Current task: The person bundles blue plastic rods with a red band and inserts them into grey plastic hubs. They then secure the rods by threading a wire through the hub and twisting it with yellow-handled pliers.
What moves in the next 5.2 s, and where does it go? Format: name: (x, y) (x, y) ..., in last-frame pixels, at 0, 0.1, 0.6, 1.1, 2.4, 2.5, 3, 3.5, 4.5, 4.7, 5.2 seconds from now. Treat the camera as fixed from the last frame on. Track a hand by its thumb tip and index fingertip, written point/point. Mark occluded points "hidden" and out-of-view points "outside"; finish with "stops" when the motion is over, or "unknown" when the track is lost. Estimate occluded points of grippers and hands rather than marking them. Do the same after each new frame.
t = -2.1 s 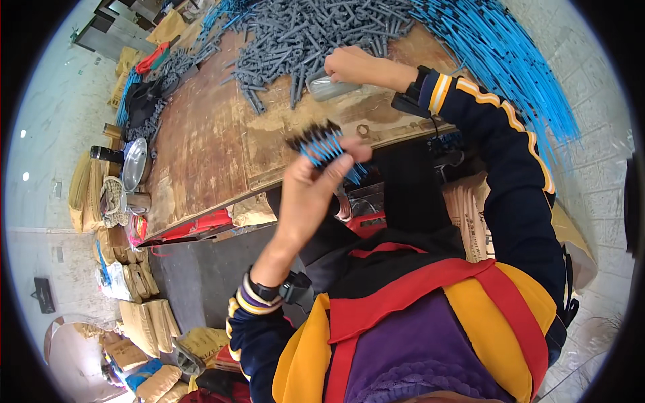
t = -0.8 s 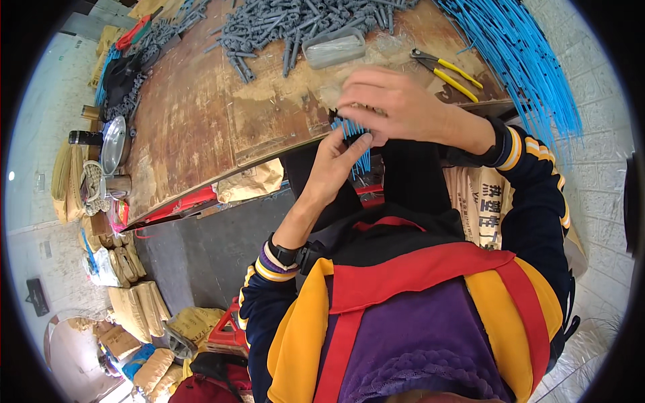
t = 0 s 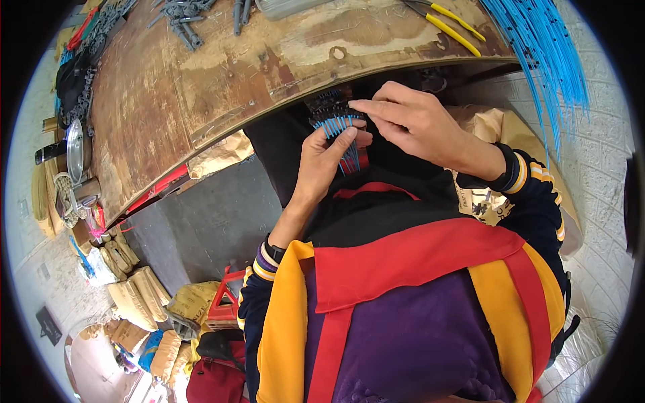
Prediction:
bundle of blue rods with black tips: (340, 131) (340, 131) (342, 133) (343, 131) (346, 131) (347, 131) (352, 135) (348, 134) (314, 97) (310, 87) (305, 78)
thin metal wire: (346, 107) (346, 108) (347, 114) (348, 113) (343, 116) (343, 116) (344, 114) (332, 113) (309, 102) (307, 98) (301, 91)
thin metal wire: hidden hidden hidden hidden hidden hidden hidden hidden (369, 48) (330, 55) (322, 49)
right hand: (381, 119)/(358, 107) (382, 120)/(356, 107) (383, 116)/(360, 106) (385, 119)/(361, 105) (379, 124)/(352, 109) (378, 125)/(351, 110) (378, 116)/(355, 106) (364, 114)/(338, 105) (360, 51)/(338, 39) (377, 62)/(339, 44) (375, 61)/(327, 41)

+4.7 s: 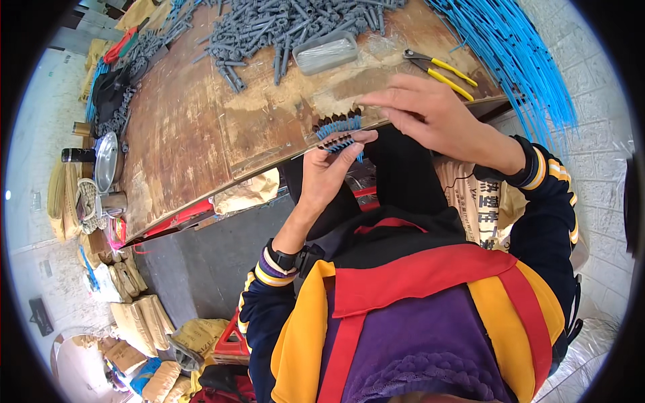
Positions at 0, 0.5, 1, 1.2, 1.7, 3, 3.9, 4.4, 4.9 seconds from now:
thin metal wire: (338, 141) (333, 135) (334, 133) (332, 132) hidden hidden (336, 130) (333, 132) (340, 128)
thin metal wire: (358, 107) (352, 102) (353, 102) (353, 101) (347, 100) (338, 102) stops
right hand: (391, 112)/(365, 98) (390, 112)/(357, 96) (393, 108)/(362, 95) (393, 102)/(362, 93) (382, 103)/(357, 89) (377, 117)/(350, 93) (384, 115)/(349, 94) stops

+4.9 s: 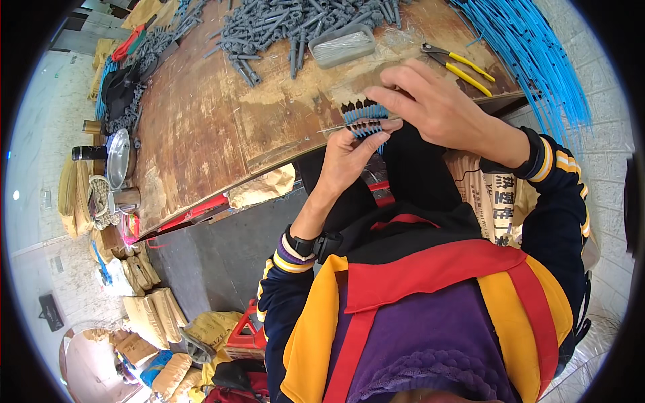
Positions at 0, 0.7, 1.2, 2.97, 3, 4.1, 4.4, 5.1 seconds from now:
bundle of blue rods with black tips: (366, 119) (370, 123) (355, 85) (366, 145) (365, 142) (368, 136) (369, 139) (370, 141)
thin metal wire: (359, 124) hidden hidden (368, 172) (368, 169) (385, 163) stops
thin metal wire: (360, 103) (364, 99) hidden (363, 150) (363, 147) (375, 139) stops
left hand: (383, 136)/(393, 124) (393, 133)/(398, 116) (385, 89)/(391, 56) (372, 146)/(380, 114) (370, 146)/(378, 115) (374, 143)/(382, 114) (374, 143)/(383, 115) (365, 145)/(380, 114)
right hand: (400, 108)/(370, 92) (403, 68)/(398, 35) (410, 110)/(354, 116) (377, 173)/(363, 160) (377, 174)/(363, 161) (391, 88)/(369, 77) (390, 91)/(368, 78) (387, 79)/(365, 76)

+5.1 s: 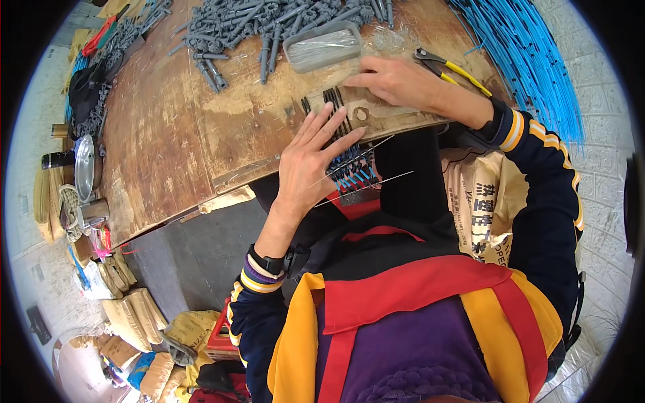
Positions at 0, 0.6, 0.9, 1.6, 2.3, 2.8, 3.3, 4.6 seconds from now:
bundle of blue rods with black tips: (350, 159) (352, 161) (353, 159) (353, 154) (351, 150) (355, 143) (362, 162) (355, 167)
thin metal wire: (364, 188) (370, 187) (375, 183) (377, 172) (381, 164) hidden hidden hidden
thin metal wire: (354, 159) (359, 158) (361, 156) (354, 152) (357, 145) hidden hidden (339, 128)
left hand: (344, 163)/(363, 130) (357, 159)/(363, 124) (355, 162)/(365, 125) (352, 165)/(365, 126) (354, 164)/(368, 128) (371, 163)/(371, 140) (353, 184)/(351, 171) (285, 125)/(286, 96)
right hand: (373, 86)/(349, 82) (352, 93)/(326, 82) (349, 95)/(323, 86) (347, 94)/(320, 87) (380, 114)/(347, 88) (338, 159)/(320, 129) (350, 167)/(338, 153) (337, 163)/(325, 149)

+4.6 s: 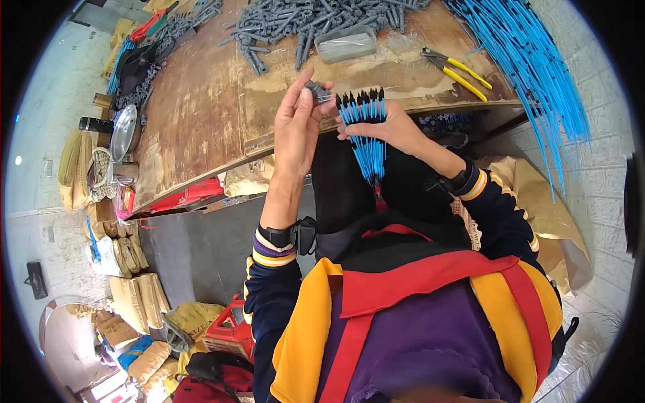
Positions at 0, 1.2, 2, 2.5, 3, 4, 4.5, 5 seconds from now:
thin metal wire: (353, 100) (350, 92) (344, 97) (339, 89) (342, 89) (347, 86) stops
grey plastic hub: (317, 92) (324, 83) (321, 89) (324, 81) (324, 83) (329, 81) stops
left hand: (309, 90)/(312, 73) (315, 91)/(315, 75) (324, 98)/(311, 79) (327, 95)/(315, 77) (325, 96)/(317, 78) (326, 91)/(325, 74) (322, 90)/(324, 75) (324, 92)/(330, 76)
right hand: (350, 130)/(342, 120) (346, 123)/(339, 115) (356, 121)/(354, 106) (358, 116)/(354, 105) (356, 114)/(353, 107) (355, 111)/(353, 112) (352, 109)/(350, 110) (353, 112)/(351, 116)

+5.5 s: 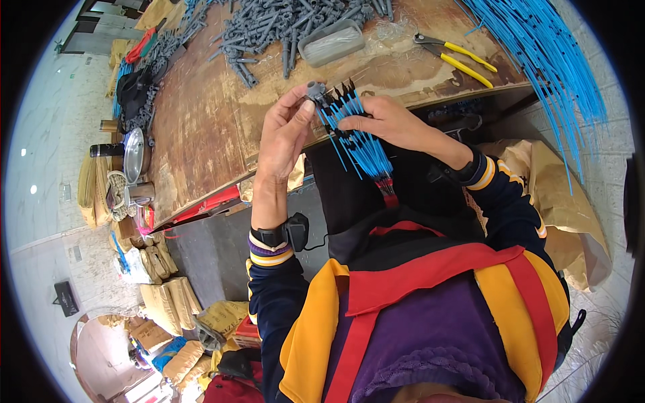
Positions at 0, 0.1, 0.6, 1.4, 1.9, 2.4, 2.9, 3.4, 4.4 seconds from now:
bundle of blue rods with black tips: (355, 133) (354, 133) (351, 135) (350, 144) (340, 157) (340, 158) (335, 151) (330, 160) (336, 170)
thin metal wire: (335, 93) (334, 93) (330, 94) (328, 104) (322, 121) (308, 109) (302, 108) (298, 119) (314, 130)
grey plastic hub: (315, 92) (314, 92) (311, 99) (311, 107) (294, 129) (291, 121) (280, 116) (279, 130) (290, 136)
left hand: (310, 104)/(317, 85) (310, 103)/(316, 85) (304, 108)/(313, 89) (312, 120)/(305, 105) (306, 136)/(301, 128) (298, 131)/(303, 114) (289, 123)/(292, 103) (297, 129)/(295, 122) (318, 134)/(311, 127)
right hand: (340, 123)/(343, 122) (340, 122)/(343, 121) (338, 124)/(346, 128) (334, 137)/(343, 137) (341, 154)/(341, 138) (335, 146)/(330, 135) (322, 138)/(325, 138) (318, 151)/(322, 149) (328, 157)/(324, 143)

